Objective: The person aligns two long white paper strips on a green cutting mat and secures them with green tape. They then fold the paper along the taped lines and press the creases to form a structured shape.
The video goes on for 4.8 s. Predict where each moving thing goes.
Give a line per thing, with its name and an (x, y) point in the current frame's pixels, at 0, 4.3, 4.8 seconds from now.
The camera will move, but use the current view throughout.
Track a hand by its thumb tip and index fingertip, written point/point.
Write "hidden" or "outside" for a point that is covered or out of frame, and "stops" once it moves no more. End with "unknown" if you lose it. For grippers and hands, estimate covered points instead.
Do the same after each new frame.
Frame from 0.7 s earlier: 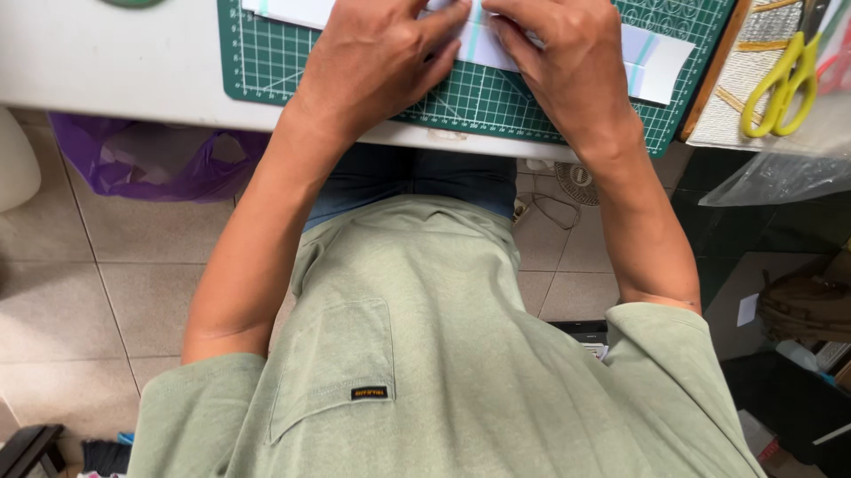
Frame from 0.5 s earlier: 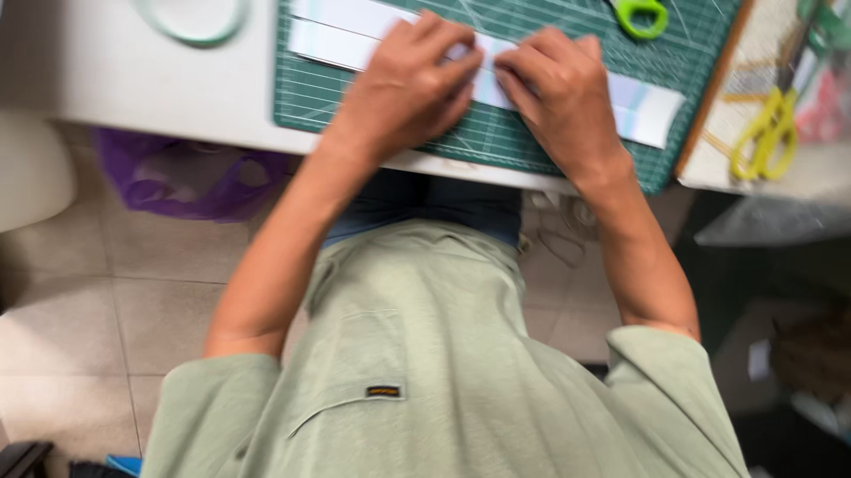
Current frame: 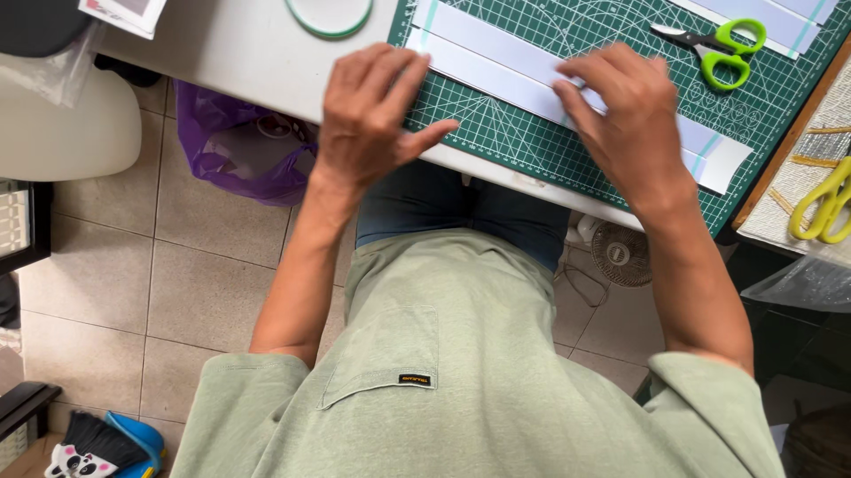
left hand: (463, 125)/(423, 58) (451, 121)/(417, 53) (424, 119)/(402, 48)
right hand: (561, 87)/(564, 79) (511, 41)/(520, 53) (502, 247)/(506, 228)

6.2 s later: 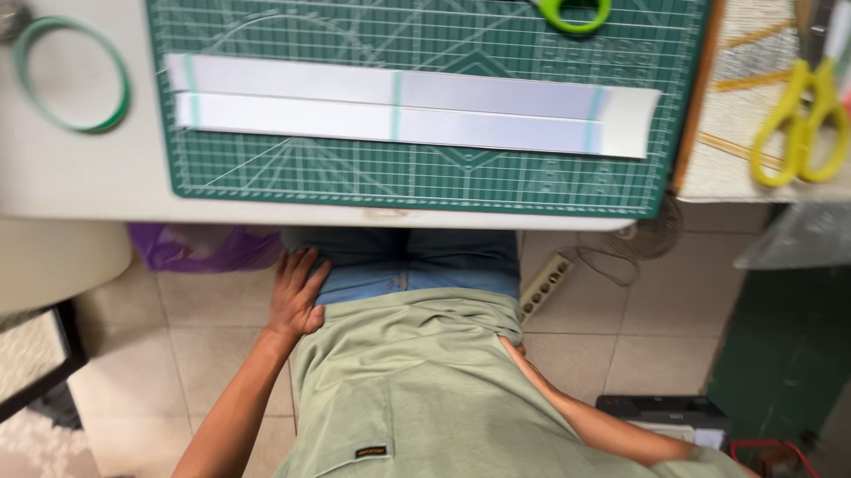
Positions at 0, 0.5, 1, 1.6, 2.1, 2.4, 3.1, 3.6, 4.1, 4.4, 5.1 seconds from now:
left hand: (337, 295)/(339, 246) (336, 296)/(340, 247) (334, 292)/(340, 243) (360, 322)/(357, 270) (426, 95)/(426, 83) (425, 90)/(425, 64) (551, 138)/(560, 108) (578, 134)/(589, 95) (581, 141)/(581, 98) (583, 138)/(589, 96) (584, 141)/(589, 98)
right hand: (489, 325)/(485, 340) (486, 325)/(482, 341) (485, 323)/(479, 343) (506, 353)/(526, 351) (627, 113)/(631, 85) (611, 115)/(619, 82) (624, 106)/(631, 66) (627, 103)/(629, 80) (628, 72)/(635, 61) (617, 70)/(630, 57) (607, 74)/(621, 61)

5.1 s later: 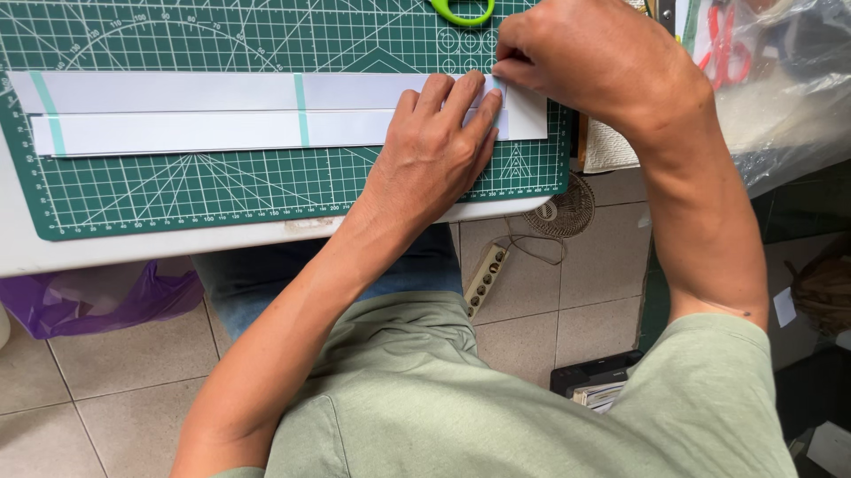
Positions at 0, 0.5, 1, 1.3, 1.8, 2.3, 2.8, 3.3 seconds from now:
right hand: (500, 66)/(510, 54) (501, 70)/(514, 55) (537, 120)/(534, 106) (521, 154)/(509, 130) (514, 171)/(500, 144) (521, 174)/(502, 144) (532, 170)/(514, 139) (528, 172)/(512, 145)

